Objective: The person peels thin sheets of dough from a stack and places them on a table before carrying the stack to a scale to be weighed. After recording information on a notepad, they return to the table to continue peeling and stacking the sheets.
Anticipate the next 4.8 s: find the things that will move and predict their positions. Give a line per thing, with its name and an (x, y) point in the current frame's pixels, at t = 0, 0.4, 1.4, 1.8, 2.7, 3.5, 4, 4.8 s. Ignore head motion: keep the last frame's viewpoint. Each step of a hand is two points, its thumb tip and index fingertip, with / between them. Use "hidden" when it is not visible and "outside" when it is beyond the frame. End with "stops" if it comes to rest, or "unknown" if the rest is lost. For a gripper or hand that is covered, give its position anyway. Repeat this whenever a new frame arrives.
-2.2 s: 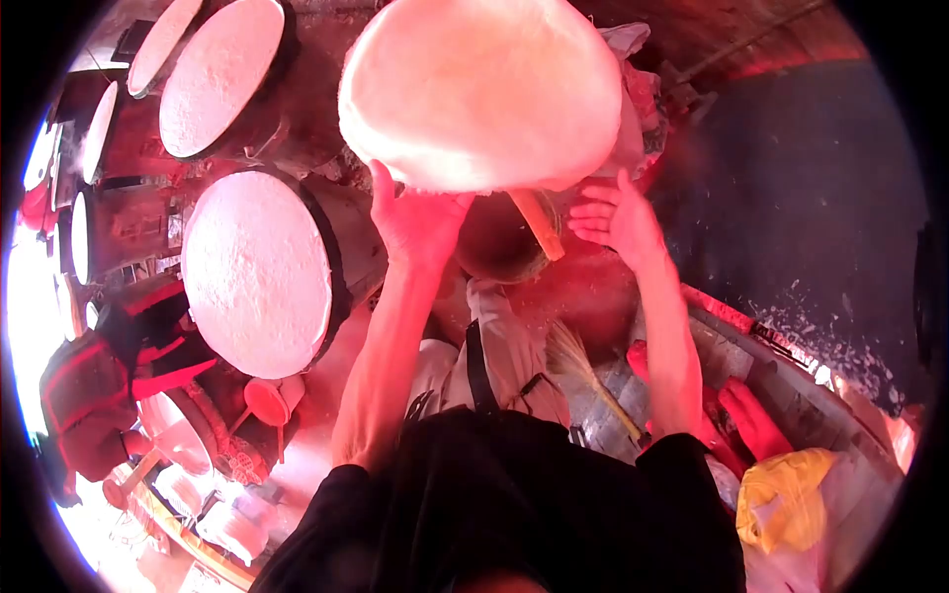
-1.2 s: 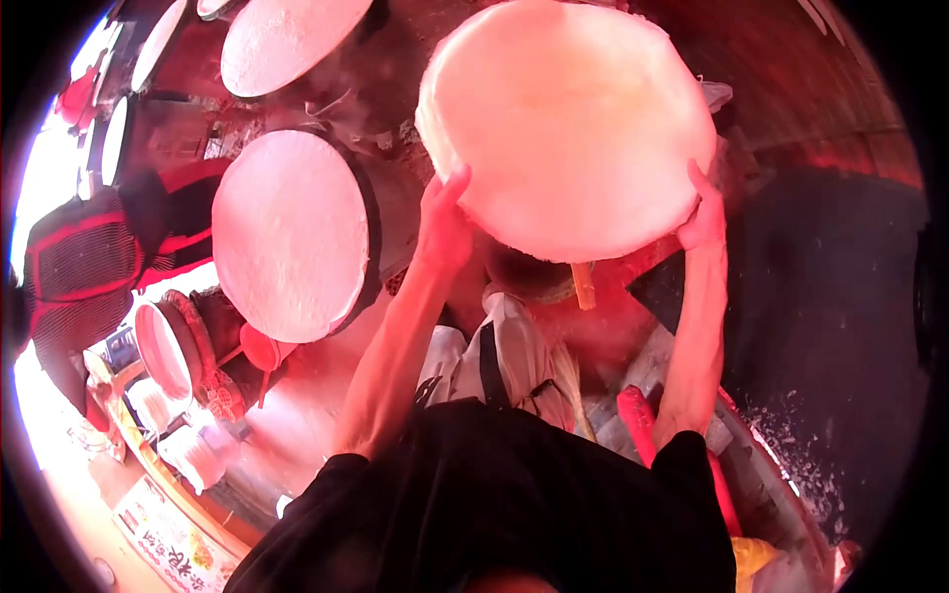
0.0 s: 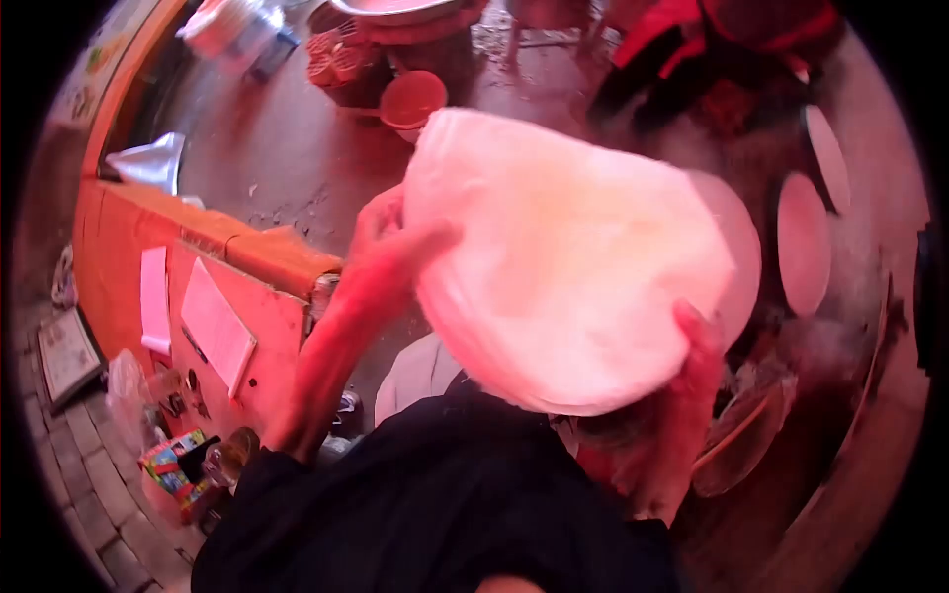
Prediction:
stack of round dough sheets: (566, 264) (357, 190) (188, 76) (195, 29) outside outside hidden outside
left hand: (451, 225)/(461, 191) (273, 210)/(289, 198) (157, 113)/(164, 115) (165, 55)/(171, 58) outside outside unknown
right hand: (680, 304)/(679, 270) (428, 137)/(431, 141) (213, 41)/(218, 46) (217, 5)/(219, 10) outside outside unknown

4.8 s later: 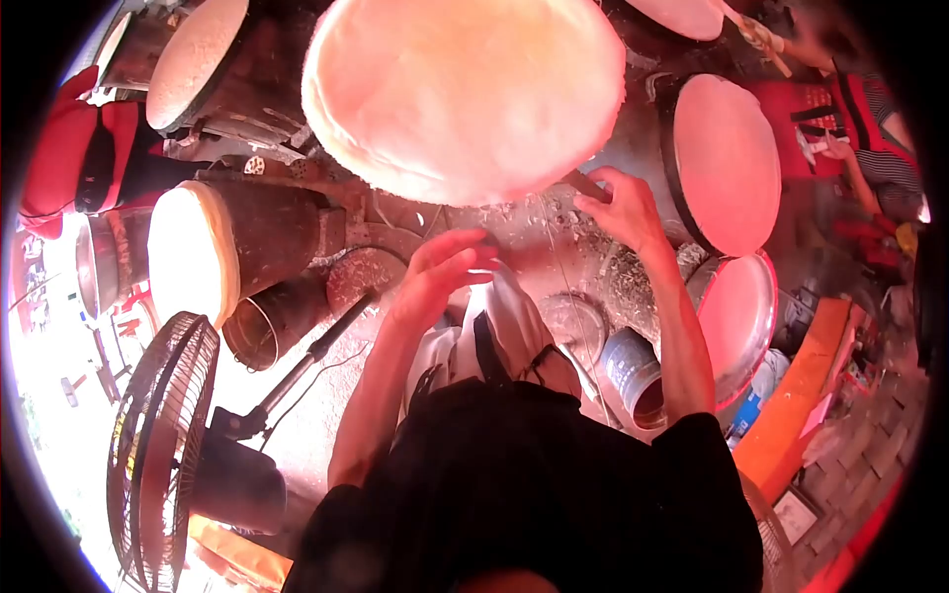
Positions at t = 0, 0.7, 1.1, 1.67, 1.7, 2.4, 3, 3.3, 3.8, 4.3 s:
stack of round dough sheets: (464, 86) (475, 77) (466, 69) (467, 68) (467, 67) (449, 107) (401, 361) (377, 435) (324, 509) (245, 514)
left hand: (467, 251)/(483, 232) (341, 158)/(406, 113) (308, 143)/(371, 104) (278, 105)/(325, 71) (276, 102)/(324, 67) (233, 136)/(262, 100) (325, 424)/(336, 395) (355, 490)/(354, 462) (353, 547)/(342, 528) (266, 542)/(256, 525)
right hand: (581, 198)/(592, 182) (626, 148)/(599, 167) (645, 94)/(573, 89) (630, 49)/(585, 54) (628, 50)/(586, 56) (643, 63)/(611, 47) (484, 330)/(464, 279) (389, 400)/(380, 382) (297, 500)/(298, 490) (218, 508)/(221, 492)

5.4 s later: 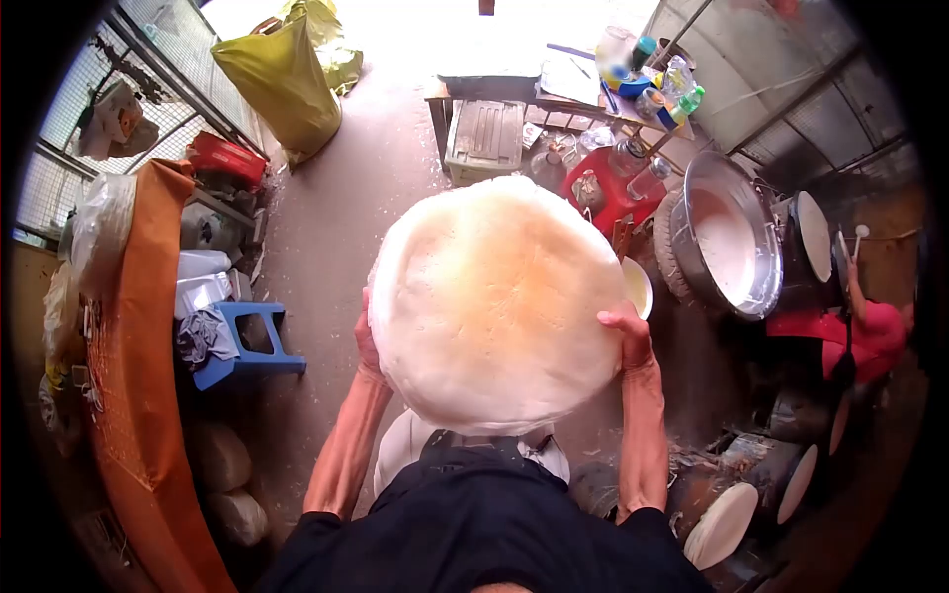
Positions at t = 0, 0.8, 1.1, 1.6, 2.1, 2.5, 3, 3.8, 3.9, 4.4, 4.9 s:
stack of round dough sheets: (498, 304) (490, 28) (485, 44) (485, 44) (485, 44) (486, 44) (490, 46) (491, 210) (485, 266) (492, 537) outside
left hand: (369, 289)/(411, 274) (424, 12)/(448, 15) (416, 35)/(429, 49) (334, 119)/(347, 138) (408, 36)/(405, 56) (434, 34)/(437, 49) (431, 33)/(432, 45) (500, 130)/(497, 144) (512, 180)/(509, 192) (559, 494)/(556, 492) outside
right hand: (605, 315)/(577, 285) (552, 19)/(540, 29) (566, 44)/(573, 54) (581, 126)/(583, 138) (554, 45)/(575, 53) (540, 43)/(542, 58) (532, 43)/(539, 49) (491, 249)/(495, 265) (477, 315)/(482, 329) (455, 567)/(457, 566) outside

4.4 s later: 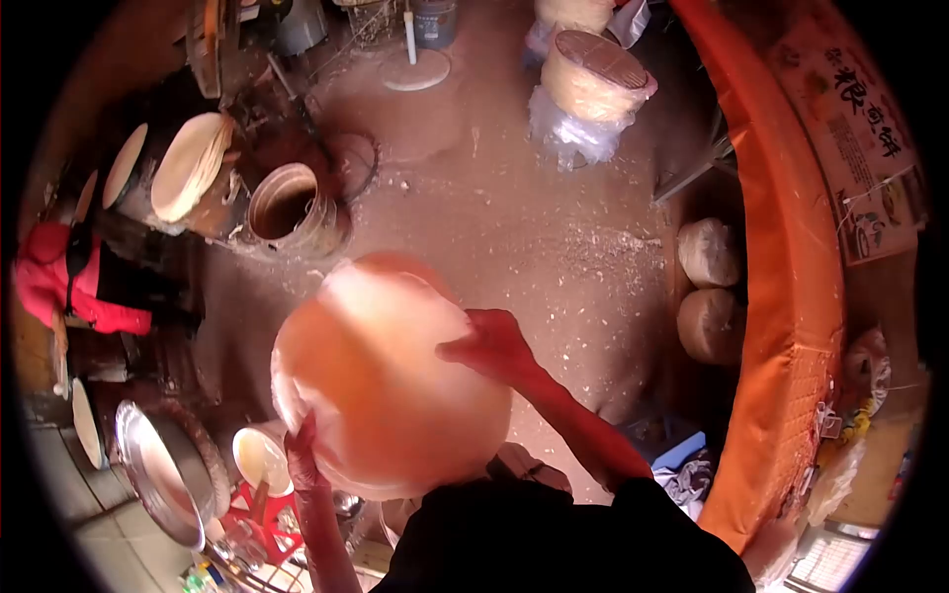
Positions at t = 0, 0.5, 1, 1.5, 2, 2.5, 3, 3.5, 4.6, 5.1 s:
stack of round dough sheets: (391, 377) (474, 85) outside outside outside outside outside outside outside outside
left hand: (308, 419)/(315, 397) (397, 84)/(404, 91) outside outside outside outside outside outside outside outside
right hand: (446, 350)/(447, 333) (534, 82)/(535, 86) outside outside outside outside outside outside outside outside

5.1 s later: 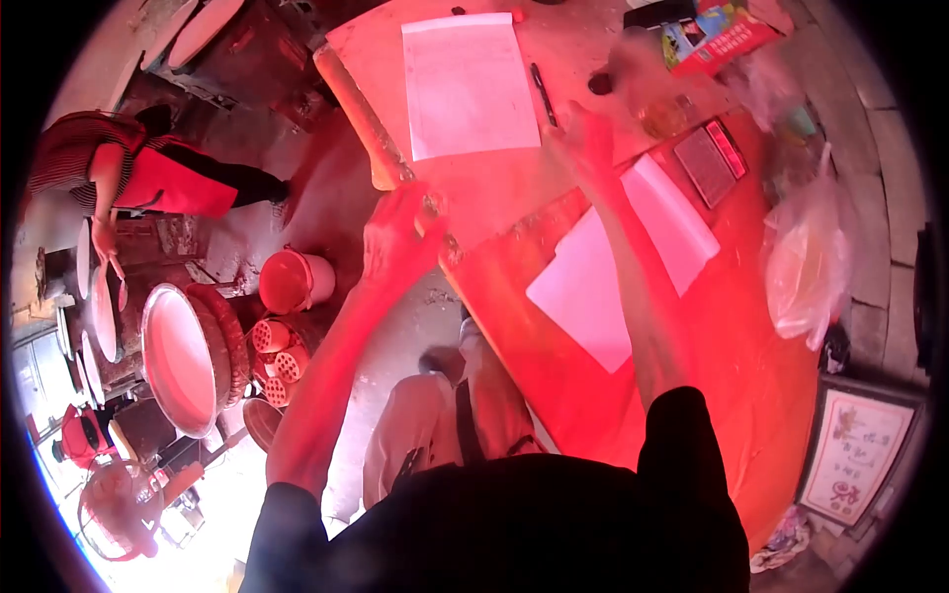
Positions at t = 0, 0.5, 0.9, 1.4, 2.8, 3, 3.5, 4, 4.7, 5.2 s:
black pen: (544, 95) (541, 49) (514, 62) (506, 64) (508, 63) (522, 56) (574, 104) hidden hidden hidden
left hand: (440, 220)/(427, 185) (478, 169)/(468, 139) (476, 165)/(464, 137) (473, 166)/(464, 139) (474, 166)/(466, 141) (475, 166)/(467, 141) (482, 168)/(476, 149) (485, 245)/(490, 219) (615, 551)/(622, 540) (678, 574)/(677, 569)
right hand: (549, 121)/(565, 121) (506, 60)/(513, 59) (480, 67)/(484, 65) (476, 70)/(479, 68) (482, 69)/(485, 68) (494, 60)/(497, 59) (589, 207)/(618, 184) (518, 517)/(535, 509) outside outside

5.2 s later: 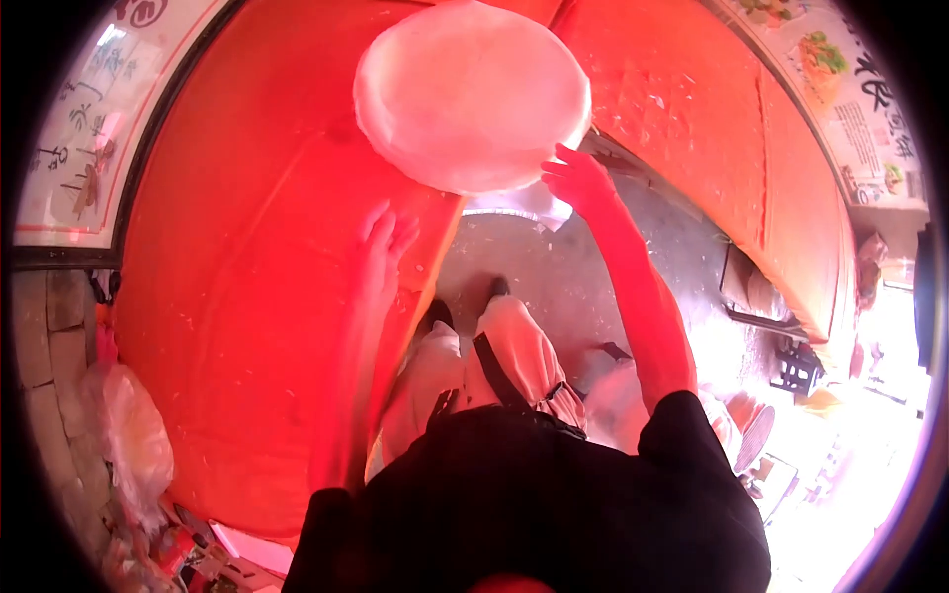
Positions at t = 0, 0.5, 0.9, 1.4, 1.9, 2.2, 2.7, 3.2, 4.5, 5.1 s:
thin round dough sheet: hidden (517, 34) (508, 24) (490, 19) (622, 38) outside stops
thin round dough sheet: hidden hidden hidden hidden hidden (496, 60) (489, 68) (646, 74) (677, 53) (677, 53)
left hand: (385, 215)/(389, 203) (404, 127)/(419, 121) (426, 113)/(423, 110) (436, 123)/(427, 109) (408, 140)/(404, 133) (454, 93)/(439, 83) (421, 119)/(420, 114) (396, 168)/(399, 158) (403, 164)/(407, 161) (416, 129)/(399, 119)
right hand: (561, 146)/(556, 153) (482, 153)/(480, 127) (476, 113)/(474, 106) (450, 109)/(445, 101) (701, 21)/(699, 18) (589, 29)/(583, 28) (467, 84)/(463, 89) (733, 81)/(738, 79) outside (490, 91)/(479, 82)

